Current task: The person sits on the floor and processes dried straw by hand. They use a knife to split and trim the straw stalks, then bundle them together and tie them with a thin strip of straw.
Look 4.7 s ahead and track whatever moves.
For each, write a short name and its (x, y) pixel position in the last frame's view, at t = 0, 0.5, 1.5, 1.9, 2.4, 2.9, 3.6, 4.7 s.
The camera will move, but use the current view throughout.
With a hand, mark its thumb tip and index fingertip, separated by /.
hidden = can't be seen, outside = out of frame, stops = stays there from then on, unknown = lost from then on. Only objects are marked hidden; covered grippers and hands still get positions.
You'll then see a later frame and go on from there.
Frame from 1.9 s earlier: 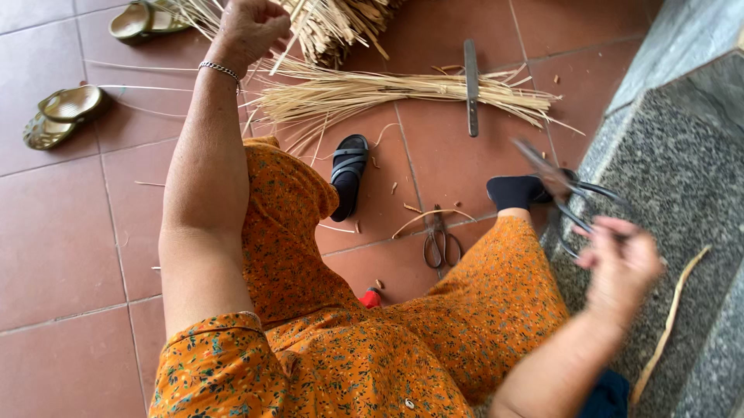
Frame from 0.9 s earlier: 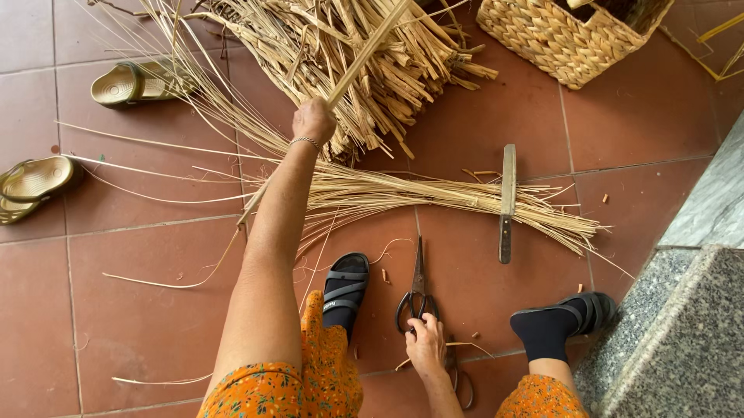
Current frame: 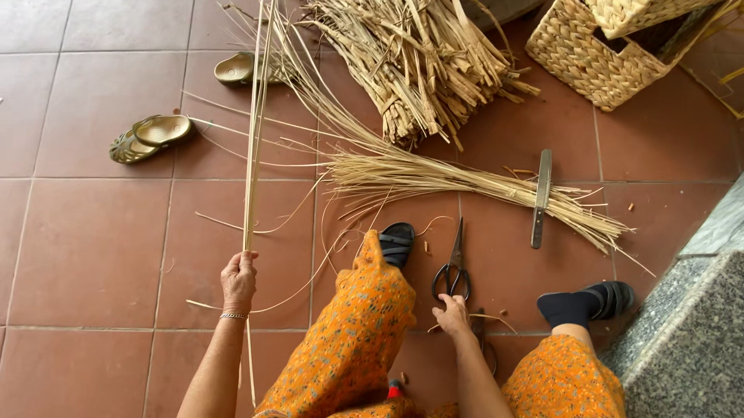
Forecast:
long flat knife with dark handle: (541, 199) (541, 199) (561, 193) (638, 237) (499, 297) (528, 333) stops
bunch of a few long straw stalks: (252, 174) (244, 206) (309, 154) stops
long thin tied straw bundle: hidden hidden (470, 186) (455, 206) (498, 204) (553, 292) (593, 349) (599, 349)
thick tied straw bundle: (465, 181) (465, 181) (502, 176) (485, 192) (509, 180) (537, 271) (636, 381) (652, 405)
left hand: (247, 251)/(257, 255) (236, 262)/(242, 272) (433, 207)/(444, 157) (419, 199)/(422, 185) (446, 189)/(451, 178) (467, 263)/(487, 245) (460, 232)/(464, 225) (552, 267)/(534, 265)
right hand: (432, 307)/(439, 292) (438, 304)/(443, 289) (529, 237)/(559, 233) (560, 252)/(557, 258) (467, 311)/(475, 318) (556, 286)/(554, 266) outside outside

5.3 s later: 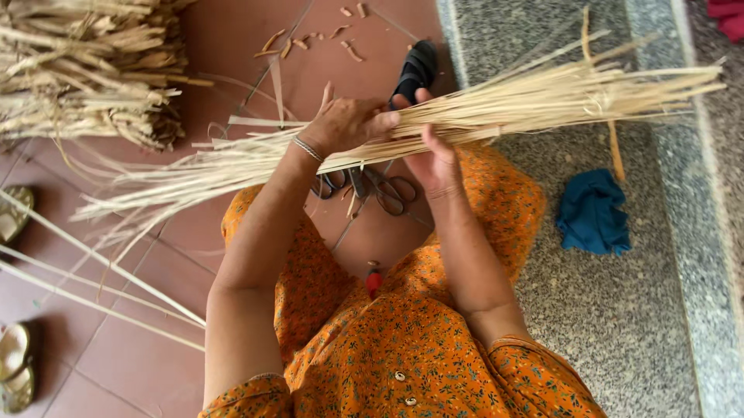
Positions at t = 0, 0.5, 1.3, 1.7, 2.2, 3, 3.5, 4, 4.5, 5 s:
long thin tied straw bundle: (401, 142) (388, 135) (375, 138) (382, 161) (410, 175) (406, 182) (388, 189) (361, 148) stops
thick tied straw bundle: (430, 122) (430, 99) (402, 94) (382, 99) (395, 84) (385, 29) outside (425, 77) (458, 97) (442, 118)
small tied straw bundle: hidden hidden hidden hidden hidden hidden hidden hidden (449, 80) (411, 68)
left hand: (398, 128)/(383, 98) (377, 129)/(356, 108) (361, 145)/(354, 119) (370, 126)/(360, 119) (384, 111)/(376, 109) (365, 50)/(368, 28) outside (421, 80)/(431, 56) (421, 106)/(422, 84) (383, 83)/(383, 74)
right hand: (427, 128)/(421, 94) (397, 119)/(397, 102) (394, 115)/(384, 110) (397, 160)/(390, 140) (429, 150)/(423, 134) (428, 157)/(413, 160) (438, 165)/(416, 167) (439, 124)/(431, 101) (440, 93)/(439, 86) (430, 105)/(419, 105)

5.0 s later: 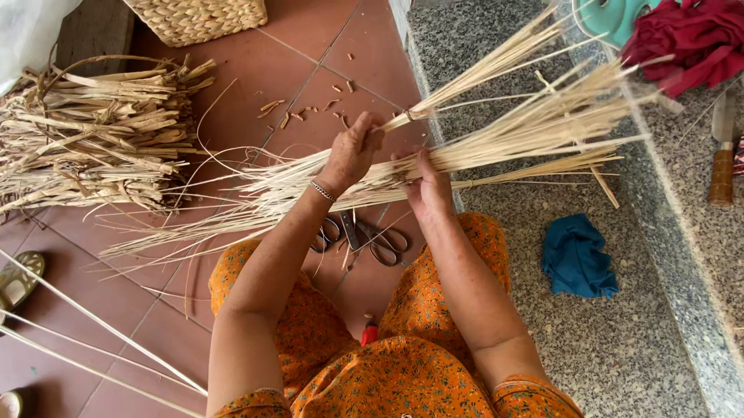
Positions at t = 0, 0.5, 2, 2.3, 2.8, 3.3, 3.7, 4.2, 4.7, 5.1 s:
thick tied straw bundle: (436, 160) (526, 118) (481, 151) stops
small tied straw bundle: (405, 118) (297, 84) (300, 139) (313, 141) (300, 145) (249, 136) (293, 147) (293, 151) (257, 135) (294, 145)
left hand: (381, 132)/(381, 125) (298, 96)/(291, 87) (288, 119)/(302, 128) (316, 135)/(322, 136) (320, 142)/(322, 142) (334, 141)/(337, 136) (369, 158)/(370, 153) (362, 166)/(363, 160) (308, 129)/(311, 128) (359, 152)/(362, 144)
right hand: (424, 150)/(415, 150) (547, 111)/(538, 109) (388, 132)/(379, 119) (375, 139)/(370, 133) (458, 115)/(429, 83) (394, 127)/(404, 97) (365, 170)/(363, 141) (378, 188)/(375, 151) (396, 188)/(394, 178) (358, 172)/(351, 150)

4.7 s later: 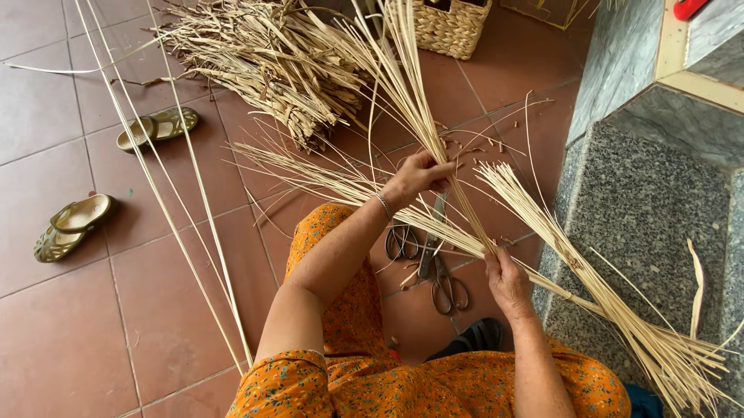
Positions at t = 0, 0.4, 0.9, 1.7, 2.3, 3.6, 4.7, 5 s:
thick tied straw bundle: (579, 265) (579, 265) (579, 265) (579, 265) (579, 265) (579, 265) (567, 279) (554, 279)
small tied straw bundle: (436, 151) (470, 176) (524, 181) (668, 237) outside outside stops
left hand: (450, 167)/(450, 167) (481, 208)/(485, 203) (429, 162)/(418, 132) (392, 121)/(402, 124) (315, 90)/(319, 94) (437, 237)/(444, 221) (331, 184)/(317, 175) (343, 180)/(340, 177)
right hand: (486, 255)/(488, 246) (472, 224)/(478, 203) (515, 213)/(521, 192) (657, 243)/(654, 226) outside (620, 298)/(607, 287) (553, 276)/(570, 268) (541, 266)/(555, 264)

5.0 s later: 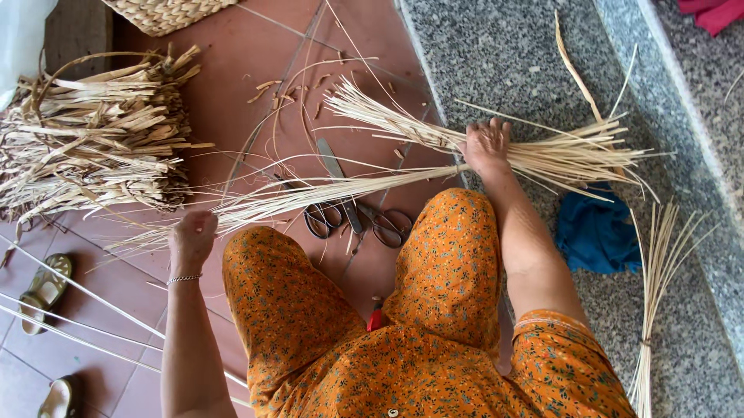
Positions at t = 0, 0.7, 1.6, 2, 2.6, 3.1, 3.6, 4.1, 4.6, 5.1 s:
thick tied straw bundle: (477, 146) (435, 147) (357, 161) (357, 168) (368, 170) (358, 179) (341, 177) (303, 148) (267, 135) (300, 150)
left hand: (217, 214)/(213, 211) (373, 151)/(371, 137) (350, 154)/(354, 145) (348, 152)/(356, 145) (358, 158)/(357, 151) (336, 166)/(334, 160) (300, 161)/(300, 156) (231, 156)/(237, 150) (192, 169)/(201, 152) (225, 170)/(227, 165)
right hand: (458, 144)/(469, 132) (447, 151)/(452, 139) (370, 172)/(367, 136) (379, 142)/(383, 143) (606, 10)/(591, 28) (519, 92)/(533, 75) (710, 43)/(685, 60) (634, 195)/(632, 189) (598, 96)/(605, 78) (386, 162)/(382, 126)

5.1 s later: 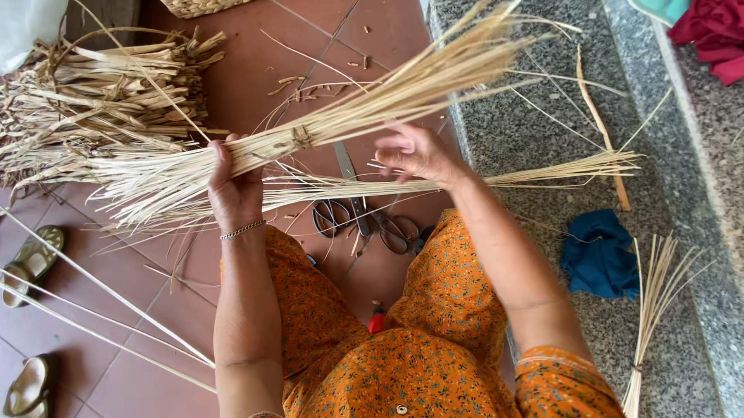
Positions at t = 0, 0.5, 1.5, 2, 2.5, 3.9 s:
thick tied straw bundle: (296, 137) (312, 145) (291, 94) (424, 74) (480, 39) (392, 84)
left hand: (215, 148)/(219, 144) (217, 141)/(228, 130) (270, 70)/(228, 45) (191, 121)/(222, 103) (188, 165)/(225, 129) (418, 100)/(405, 91)
right hand: (383, 159)/(382, 123) (405, 114)/(388, 113) (380, 138)/(395, 105) (474, 97)/(490, 100) (480, 94)/(491, 84) (382, 136)/(392, 122)

